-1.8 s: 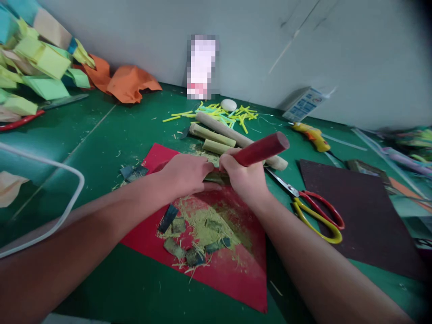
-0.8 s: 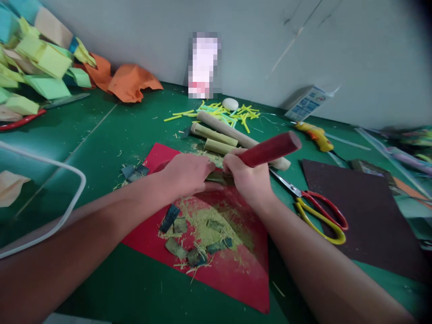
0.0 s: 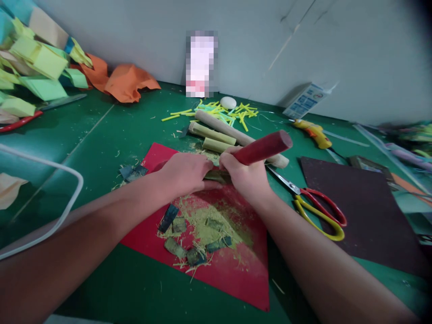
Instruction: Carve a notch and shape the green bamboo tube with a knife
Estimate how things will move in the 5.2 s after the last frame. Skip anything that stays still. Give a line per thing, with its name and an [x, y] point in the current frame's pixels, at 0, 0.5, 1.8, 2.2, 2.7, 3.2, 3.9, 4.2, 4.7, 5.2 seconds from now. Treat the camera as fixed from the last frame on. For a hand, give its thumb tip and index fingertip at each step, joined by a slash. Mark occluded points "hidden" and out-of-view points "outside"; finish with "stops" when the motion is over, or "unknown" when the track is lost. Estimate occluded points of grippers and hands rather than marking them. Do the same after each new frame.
red-handled carving knife: [254, 152] [257, 151] [254, 154] [253, 153] [256, 154] [252, 157] [259, 149] [273, 158] [281, 157] [278, 153]
left hand: [224, 184]/[208, 174] [224, 184]/[204, 173] [222, 185]/[207, 173] [222, 184]/[207, 173] [223, 184]/[204, 174] [223, 184]/[209, 172] [221, 185]/[206, 174] [219, 183]/[205, 169] [216, 177]/[208, 168] [213, 174]/[209, 165]
right hand: [224, 160]/[226, 167] [228, 159]/[229, 167] [225, 160]/[226, 168] [224, 160]/[226, 168] [226, 158]/[228, 168] [222, 161]/[226, 171] [228, 160]/[231, 171] [236, 153]/[234, 165] [242, 150]/[239, 162] [239, 151]/[238, 162]

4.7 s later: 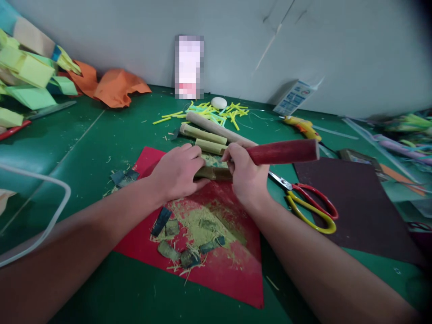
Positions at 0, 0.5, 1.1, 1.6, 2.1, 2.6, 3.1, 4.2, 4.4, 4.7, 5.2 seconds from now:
red-handled carving knife: [267, 155] [264, 151] [243, 150] [240, 149] [236, 148] [229, 146] [220, 143] [200, 169] [199, 166] [199, 169] [201, 179]
dark green bamboo tube: [206, 173] [206, 171] [206, 173] [205, 173] [204, 173] [208, 178] [215, 178] stops
left hand: [208, 178]/[200, 169] [205, 175]/[201, 166] [205, 176]/[199, 170] [205, 177]/[199, 170] [205, 177]/[202, 170] [227, 155]/[226, 120] [223, 148]/[208, 152] [215, 168]/[216, 169] [212, 168]/[213, 169] [213, 169]/[213, 171] [214, 179]/[216, 179]
right hand: [230, 149]/[228, 162] [227, 151]/[227, 161] [218, 157]/[221, 165] [216, 158]/[221, 166] [213, 157]/[218, 164] [206, 161]/[218, 167] [215, 185]/[215, 168] [214, 183]/[219, 179] stops

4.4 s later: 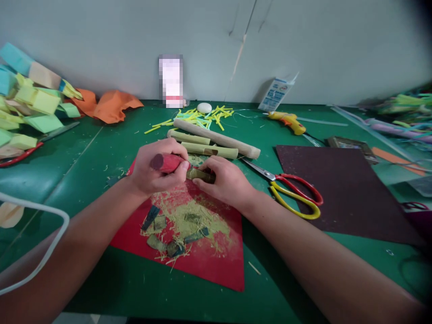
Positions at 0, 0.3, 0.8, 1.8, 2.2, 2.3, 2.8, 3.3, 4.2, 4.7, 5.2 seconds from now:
red-handled carving knife: [173, 164] [173, 166] [176, 175] [172, 152] [171, 152] [171, 152] [179, 159] [171, 153] [171, 153] [175, 154] [183, 145]
left hand: [185, 164]/[186, 165] [185, 165]/[186, 167] [187, 173]/[190, 174] [182, 149]/[184, 155] [175, 145]/[178, 150] [174, 145]/[177, 150] [191, 159]/[191, 161] [177, 147]/[181, 153] [177, 147]/[168, 146] [177, 147]/[174, 144] [188, 135]/[182, 138]

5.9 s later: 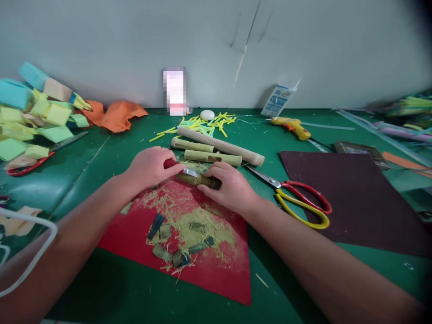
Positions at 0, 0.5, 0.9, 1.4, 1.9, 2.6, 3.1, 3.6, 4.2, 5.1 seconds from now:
red-handled carving knife: [171, 166] [171, 167] [172, 170] [171, 171] [173, 170] [176, 169] [178, 171] [181, 169] [176, 158] [181, 164]
left hand: [184, 165]/[171, 167] [185, 170]/[171, 169] [183, 170]/[167, 175] [180, 170]/[169, 174] [195, 191]/[200, 189] [187, 165]/[189, 165] [188, 168]/[191, 166] [194, 168]/[196, 168] [177, 149]/[182, 156] [187, 158]/[185, 159]

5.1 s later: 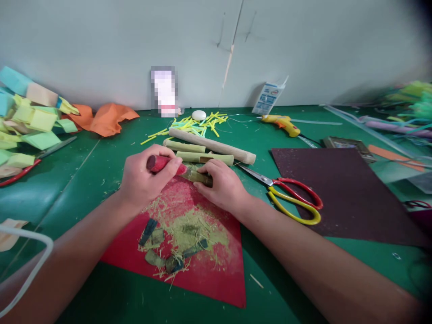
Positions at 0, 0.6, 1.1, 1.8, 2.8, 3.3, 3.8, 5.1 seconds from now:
red-handled carving knife: [170, 167] [168, 169] [168, 169] [172, 173] [163, 170] [165, 176] [168, 179] hidden
left hand: [175, 161]/[174, 162] [173, 163]/[175, 166] [173, 163]/[174, 166] [183, 169]/[181, 171] [166, 168]/[164, 166] [171, 178]/[171, 172] [175, 180]/[177, 175] unknown

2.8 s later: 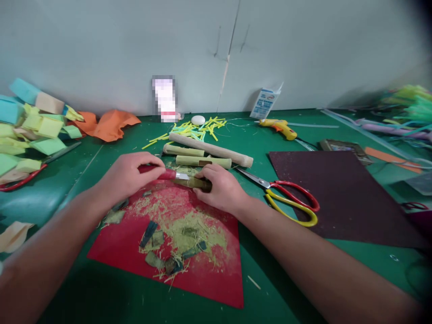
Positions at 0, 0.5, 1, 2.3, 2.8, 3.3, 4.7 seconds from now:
red-handled carving knife: [163, 174] [165, 179] [167, 182] hidden [163, 171] [167, 172] [169, 178]
left hand: [166, 172]/[164, 170] [170, 181]/[171, 176] [174, 183]/[176, 179] unknown

